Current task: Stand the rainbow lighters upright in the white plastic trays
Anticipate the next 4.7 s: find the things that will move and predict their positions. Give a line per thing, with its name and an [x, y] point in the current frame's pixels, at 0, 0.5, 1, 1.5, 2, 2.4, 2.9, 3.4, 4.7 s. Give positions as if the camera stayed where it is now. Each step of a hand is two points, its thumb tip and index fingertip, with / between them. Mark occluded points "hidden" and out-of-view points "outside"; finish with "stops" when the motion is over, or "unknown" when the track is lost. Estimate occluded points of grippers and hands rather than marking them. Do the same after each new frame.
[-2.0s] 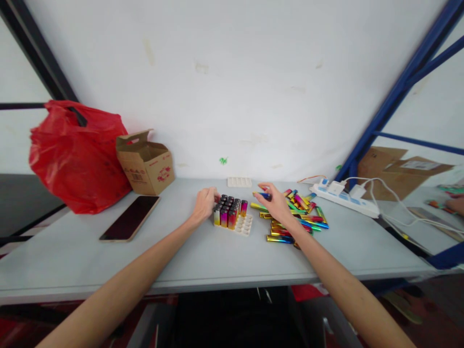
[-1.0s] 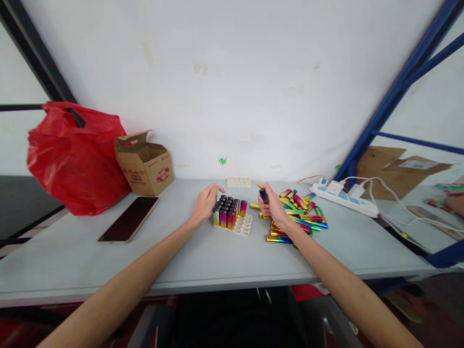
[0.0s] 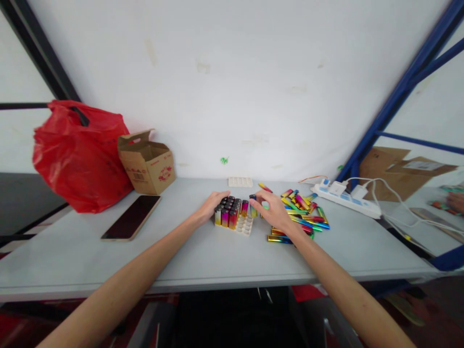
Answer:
blue and gold lighter: [253, 206] [244, 207] stops
green and gold lighter: hidden hidden [260, 206] [263, 194] [260, 193] [262, 198] [266, 200] [264, 200] [242, 214]
right hand: [249, 200]/[254, 206] [241, 213]/[249, 216] [260, 206]/[261, 204] [260, 196]/[260, 190] [261, 191]/[261, 186] [259, 193]/[259, 191] [262, 186]/[267, 205] [263, 186]/[256, 199] [262, 192]/[259, 192]

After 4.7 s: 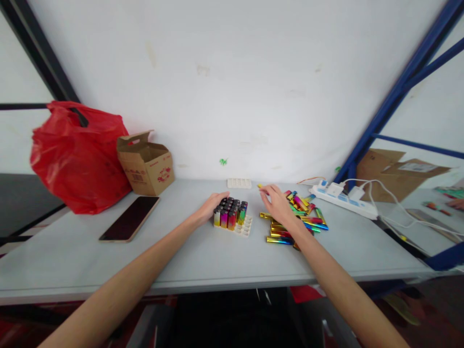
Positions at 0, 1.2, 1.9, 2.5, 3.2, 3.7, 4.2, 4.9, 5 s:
red and gold lighter: [263, 190] [258, 193] [264, 203] [259, 203] [240, 218] stops
green and gold lighter: hidden hidden hidden hidden hidden hidden [282, 201] [278, 190] [276, 190]
left hand: [232, 193]/[230, 205] [232, 193]/[232, 204] [232, 193]/[230, 205] [232, 193]/[231, 205] [231, 193]/[232, 205] [232, 193]/[232, 205] [232, 191]/[231, 204] [224, 187]/[224, 199] [222, 186]/[223, 198]
right hand: [261, 194]/[258, 193] [261, 187]/[259, 188] [260, 191]/[266, 205] [254, 197]/[256, 200] [239, 218]/[242, 213] [263, 194]/[261, 195] [284, 201]/[281, 200] [277, 190]/[275, 188] [275, 189]/[275, 186]

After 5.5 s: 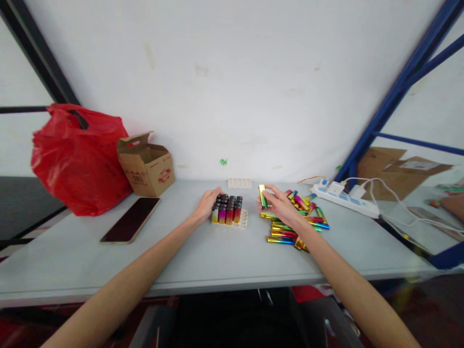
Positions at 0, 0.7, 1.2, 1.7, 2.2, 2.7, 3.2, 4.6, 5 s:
green and gold lighter: [263, 197] [260, 200] [267, 201] [253, 203] [239, 218] stops
blue and gold lighter: hidden hidden hidden hidden hidden hidden hidden [270, 181] [261, 188]
red and gold lighter: hidden [286, 194] [286, 194] [286, 194] [286, 194] [286, 194] [283, 195] [265, 190] [265, 190]
right hand: [262, 192]/[259, 191] [256, 194]/[252, 200] [264, 191]/[268, 208] [249, 201]/[248, 203] [236, 218]/[240, 217] [251, 201]/[256, 209] [283, 200]/[277, 195] [272, 187]/[269, 184] [254, 184]/[255, 192]

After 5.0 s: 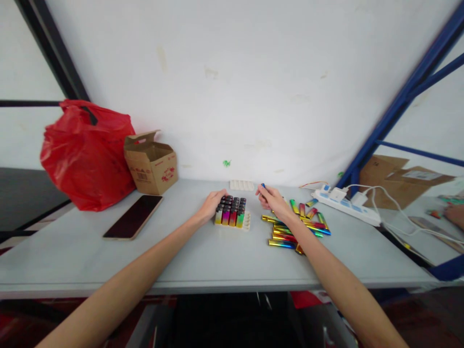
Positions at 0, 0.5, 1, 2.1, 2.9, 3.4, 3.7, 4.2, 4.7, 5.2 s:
blue and gold lighter: [264, 190] [263, 198] [252, 204] [249, 207] [249, 207] [249, 207] [249, 207] [249, 207] hidden hidden
red and gold lighter: [268, 193] [268, 193] [268, 193] [267, 193] [266, 188] [264, 197] [263, 201] [258, 200] [249, 209] [249, 209]
right hand: [258, 186]/[258, 194] [254, 192]/[261, 205] [247, 197]/[256, 208] [266, 196]/[264, 198] [264, 182]/[263, 189] [262, 184]/[262, 199] [260, 190]/[265, 204] [254, 192]/[254, 195] [246, 203]/[248, 202] [247, 202]/[250, 203]

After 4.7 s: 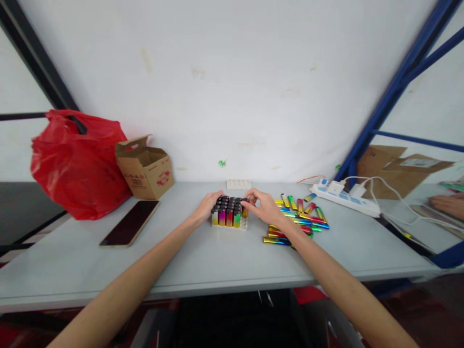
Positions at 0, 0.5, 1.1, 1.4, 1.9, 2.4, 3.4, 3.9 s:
silver and gold lighter: hidden hidden hidden hidden hidden [279, 194] [262, 193] [253, 204]
right hand: [242, 203]/[244, 202] [242, 202]/[246, 202] [242, 203]/[247, 203] [242, 204]/[247, 205] [267, 189]/[266, 187] [280, 195]/[277, 189] [255, 189]/[262, 202] [248, 194]/[248, 199]

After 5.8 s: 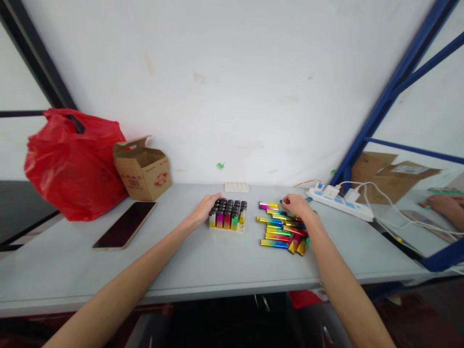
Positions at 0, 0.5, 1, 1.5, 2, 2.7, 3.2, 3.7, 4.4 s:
green and gold lighter: [284, 204] [278, 191] [266, 198] [258, 201] [243, 216] [243, 219] stops
red and gold lighter: [292, 208] [292, 208] [292, 208] [292, 208] [292, 208] [292, 208] [292, 208] [281, 197] [273, 190]
right hand: [284, 204]/[284, 202] [275, 187]/[276, 187] [262, 186]/[266, 202] [256, 188]/[253, 203] [240, 208]/[245, 208] [239, 212]/[241, 208] [240, 216]/[243, 213] [272, 196]/[270, 192] [269, 191]/[270, 189]

